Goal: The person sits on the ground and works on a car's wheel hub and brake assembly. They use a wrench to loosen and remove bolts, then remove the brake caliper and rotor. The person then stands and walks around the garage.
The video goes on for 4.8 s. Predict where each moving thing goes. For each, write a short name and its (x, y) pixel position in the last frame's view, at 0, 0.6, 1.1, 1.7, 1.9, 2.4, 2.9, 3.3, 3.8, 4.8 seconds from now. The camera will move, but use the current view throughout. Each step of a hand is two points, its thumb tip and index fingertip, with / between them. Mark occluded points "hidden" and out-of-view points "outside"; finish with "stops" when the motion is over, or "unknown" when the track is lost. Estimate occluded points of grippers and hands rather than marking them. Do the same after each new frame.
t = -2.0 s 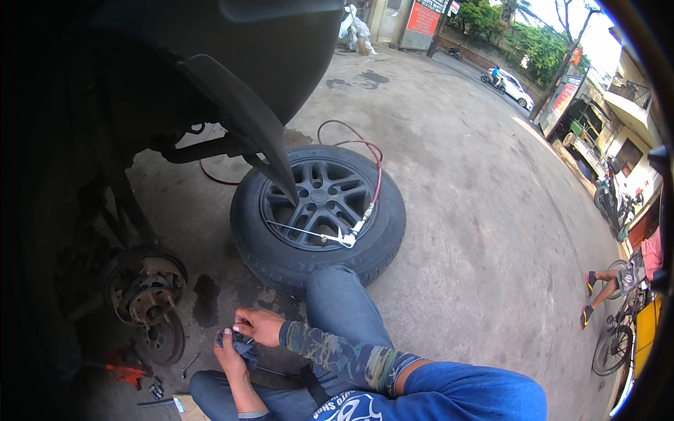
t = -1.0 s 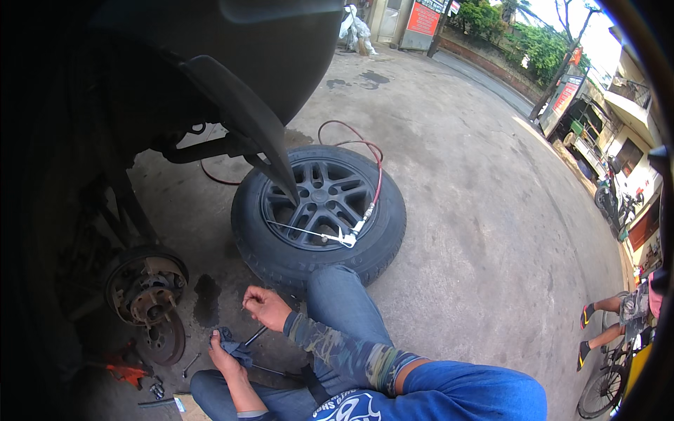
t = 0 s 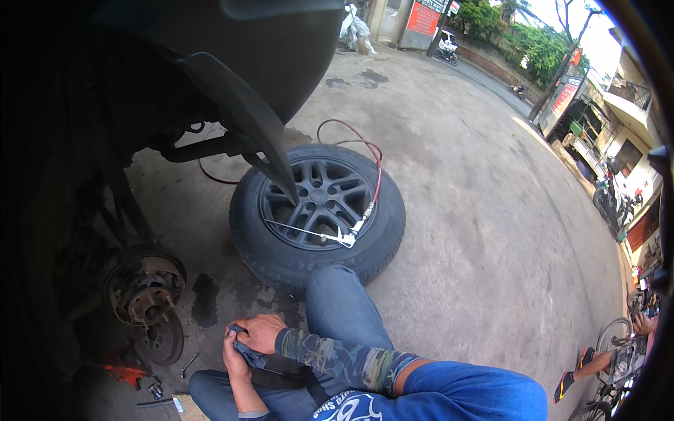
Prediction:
blue-grey rag: (245, 347) (240, 344) (255, 351) (237, 341) (252, 349) (238, 333) (240, 342) (234, 333) (241, 331) (275, 322)
left hand: (229, 333)/(237, 323) (218, 331)/(228, 326) (235, 330)/(244, 324) (215, 332)/(227, 324) (228, 329)/(239, 324) (222, 330)/(235, 319) (223, 333)/(237, 316) (219, 328)/(232, 313) (232, 326)/(238, 313) (263, 318)/(272, 318)
right hand: (237, 332)/(235, 325) (242, 329)/(244, 320) (244, 328)/(239, 321) (241, 326)/(245, 317) (243, 335)/(245, 328) (240, 340)/(242, 324) (242, 349)/(238, 336) (236, 339)/(232, 328) (241, 335)/(241, 329) (277, 331)/(271, 313)

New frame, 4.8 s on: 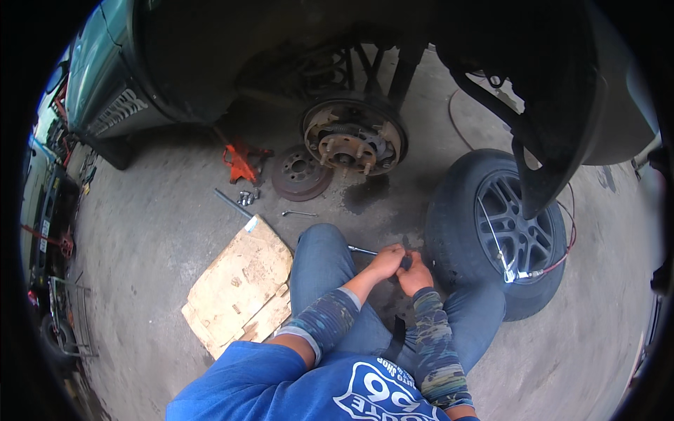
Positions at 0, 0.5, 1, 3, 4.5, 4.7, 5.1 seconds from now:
blue-grey rag: (405, 262) (394, 282) hidden hidden hidden hidden (279, 304)
small metal brake part: hidden (412, 250) (414, 251) (395, 245) (289, 299) (287, 306) (283, 305)
left hand: (401, 250)/(405, 257) (410, 259)/(413, 258) (415, 253)/(413, 250) (389, 247)/(388, 247) (289, 299)/(288, 301) (288, 308)/(285, 310) (271, 290)/(267, 292)
right hand: (401, 269)/(410, 254) (409, 253)/(409, 246) (418, 248)/(418, 244) (399, 248)/(403, 240) (419, 261)/(420, 256) stops

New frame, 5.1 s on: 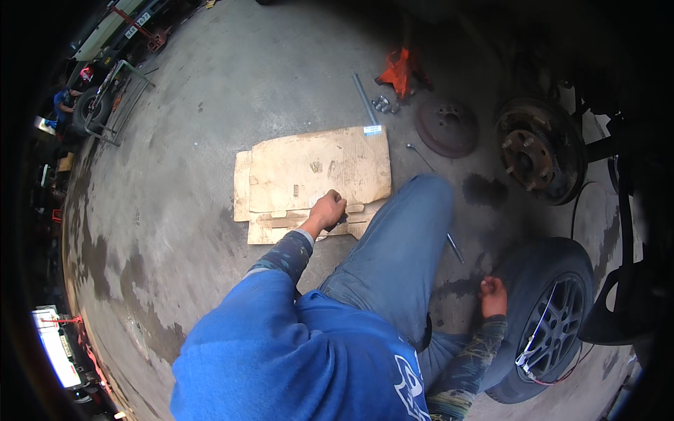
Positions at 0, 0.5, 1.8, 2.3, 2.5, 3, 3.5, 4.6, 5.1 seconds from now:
blue-grey rag: (341, 218) (516, 284) (484, 285) (468, 291) (465, 291) (462, 295) hidden hidden hidden
left hand: (346, 200)/(339, 198) (504, 288)/(522, 266) (495, 278)/(477, 289) (490, 279)/(480, 290) (487, 279)/(474, 287) (480, 286)/(472, 283) (476, 289)/(470, 285) (474, 289)/(468, 284) (478, 291)/(472, 287)
right hand: (483, 282)/(485, 279) (536, 276)/(515, 260) (522, 271)/(510, 259) (509, 263)/(493, 258) (502, 261)/(489, 259) (493, 259)/(484, 261) stops

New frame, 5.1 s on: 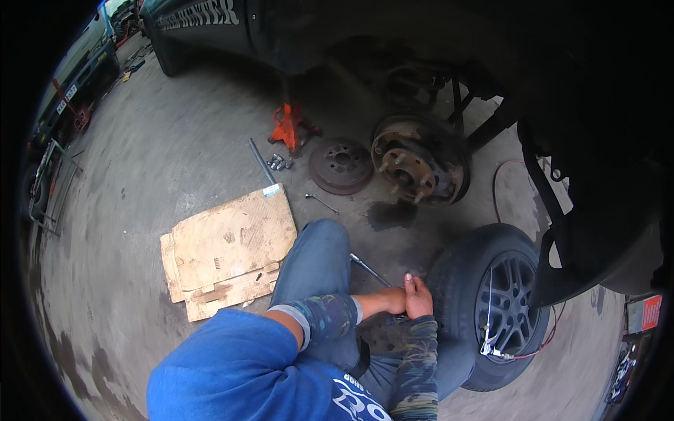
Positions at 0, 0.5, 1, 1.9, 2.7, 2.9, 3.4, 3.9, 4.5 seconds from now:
left hand: (412, 307)/(407, 305) (410, 309)/(406, 306) (409, 308)/(402, 306) (406, 286)/(405, 284) (412, 258)/(413, 269) (413, 259)/(414, 270) (416, 262)/(411, 269) (416, 268)/(410, 278) (412, 275)/(407, 283)
right hand: (408, 275)/(409, 279) (408, 276)/(408, 280) (408, 275)/(409, 279) (409, 267)/(406, 272) (415, 269)/(416, 268) (412, 271)/(418, 265) (409, 273)/(413, 266) (412, 278)/(415, 272) (414, 283)/(416, 278)

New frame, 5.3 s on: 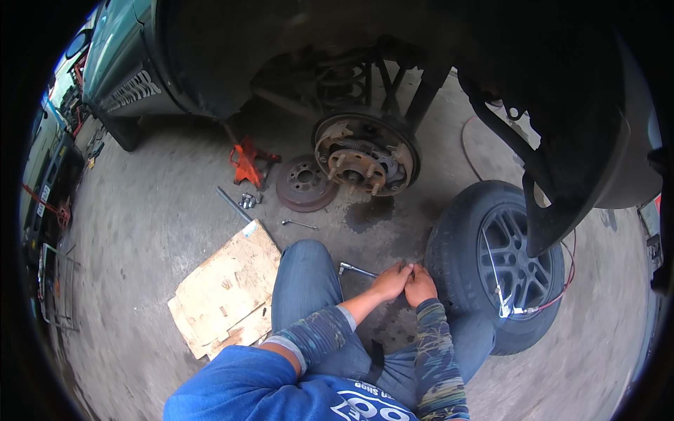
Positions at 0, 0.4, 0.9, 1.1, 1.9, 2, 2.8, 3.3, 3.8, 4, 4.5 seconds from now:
left hand: (408, 264)/(402, 269) (393, 231)/(387, 236) (343, 175)/(314, 170) (375, 182)/(333, 153) (373, 172)/(343, 160) (372, 171)/(342, 160) (328, 165)/(344, 186) (364, 215)/(373, 232) (404, 276)/(396, 272) stops
right hand: (409, 272)/(411, 267) (402, 275)/(409, 269) (393, 277)/(400, 271) (389, 278)/(396, 272) (394, 284)/(400, 278) (396, 283)/(402, 277) (386, 276)/(392, 272) (384, 281)/(390, 279) (377, 296)/(375, 292) (376, 291)/(373, 288) (374, 285)/(373, 283)

